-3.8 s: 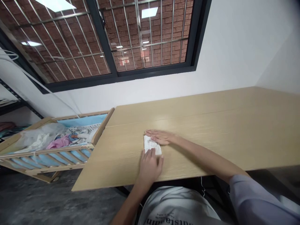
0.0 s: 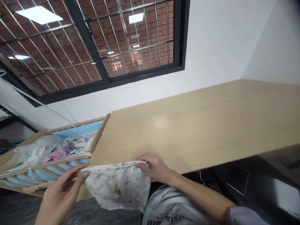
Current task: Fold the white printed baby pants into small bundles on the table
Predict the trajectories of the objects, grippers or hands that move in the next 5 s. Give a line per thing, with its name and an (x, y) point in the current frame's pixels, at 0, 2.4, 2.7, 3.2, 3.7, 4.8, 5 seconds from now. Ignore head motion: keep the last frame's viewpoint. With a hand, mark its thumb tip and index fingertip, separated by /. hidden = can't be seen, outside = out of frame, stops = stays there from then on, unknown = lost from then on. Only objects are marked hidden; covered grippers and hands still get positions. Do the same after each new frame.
white printed baby pants: (119, 185) (153, 144) (149, 147) (145, 154) (144, 151) stops
left hand: (87, 171)/(85, 167) (184, 165)/(183, 169) (162, 163)/(163, 172) (137, 175)/(139, 186) (151, 188)/(148, 179) (152, 185)/(149, 172) (145, 183)/(145, 174)

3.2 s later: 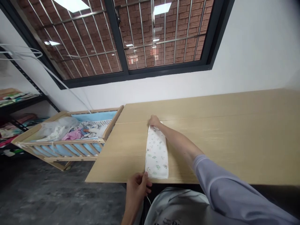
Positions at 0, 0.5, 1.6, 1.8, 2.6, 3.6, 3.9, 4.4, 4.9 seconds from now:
white printed baby pants: (157, 151) (157, 148) (157, 148) (157, 148) (166, 155) (164, 142) (163, 141) stops
left hand: (149, 170)/(148, 181) (162, 187)/(159, 177) (162, 184)/(160, 170) (155, 180)/(156, 171) (159, 186)/(166, 179) (160, 140)/(156, 134) (172, 166)/(164, 157) (169, 164)/(162, 154) (157, 157)/(159, 155)
right hand: (150, 124)/(150, 124) (144, 145)/(140, 137) (155, 128)/(152, 122) (159, 144)/(156, 142) (185, 181)/(177, 176) (163, 129)/(160, 123) (156, 158)/(147, 148) (155, 135)/(152, 128) (168, 149)/(165, 144)

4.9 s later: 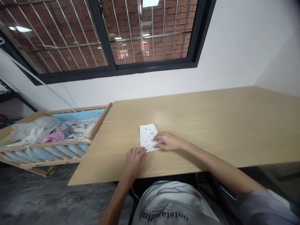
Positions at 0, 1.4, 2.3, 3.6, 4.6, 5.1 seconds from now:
left hand: (145, 154)/(147, 152) (141, 133)/(141, 132) (155, 139)/(146, 131) (147, 140)/(144, 138) (161, 159)/(155, 148) (160, 159)/(155, 148)
right hand: (155, 146)/(153, 141) (155, 128)/(155, 126) (152, 137)/(152, 129) (151, 132)/(150, 129) (150, 149)/(143, 143) (151, 135)/(146, 129)

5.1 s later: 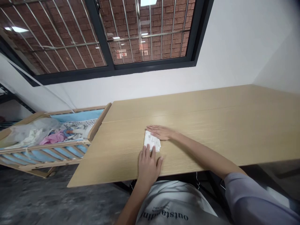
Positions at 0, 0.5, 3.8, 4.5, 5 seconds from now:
white printed baby pants: (152, 141) (153, 141) (126, 168) (151, 137) (151, 138)
left hand: (160, 158)/(155, 147) (145, 142)/(140, 145) unknown

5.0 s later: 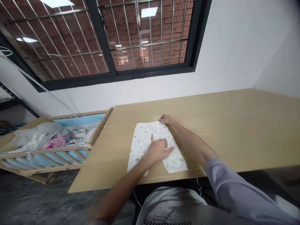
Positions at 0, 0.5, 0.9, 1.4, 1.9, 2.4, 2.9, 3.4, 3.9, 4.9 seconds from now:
white printed baby pants: (152, 143) (152, 144) (144, 146) (140, 151) (140, 149) (140, 149) (140, 149) (148, 153) (150, 151) (146, 134)
left hand: (172, 146)/(166, 147) (185, 166)/(184, 166) (147, 159)/(149, 166) (130, 171)/(130, 182) (143, 185)/(142, 171) (144, 187)/(145, 172) (141, 183)/(136, 169) (141, 187)/(147, 181) (140, 176)/(146, 169) (151, 151)/(144, 143)

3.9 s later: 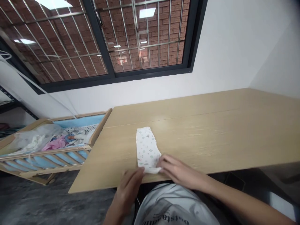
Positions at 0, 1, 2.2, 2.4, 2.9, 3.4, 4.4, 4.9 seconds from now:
white printed baby pants: (148, 151) (144, 135) (144, 138) (145, 138) (151, 144) (152, 139) stops
left hand: (138, 176)/(144, 169) (150, 151)/(143, 144) (142, 153)/(143, 150) (138, 152)/(142, 151) (143, 157)/(145, 158) (142, 134)/(143, 135) (153, 142)/(148, 133) (148, 148)/(147, 137)
right hand: (162, 170)/(155, 169) (141, 143)/(135, 136) (151, 146)/(149, 142) (155, 148)/(153, 147) (163, 152)/(161, 153) (158, 131)/(157, 133) (152, 141)/(151, 132) (153, 149)/(152, 133)

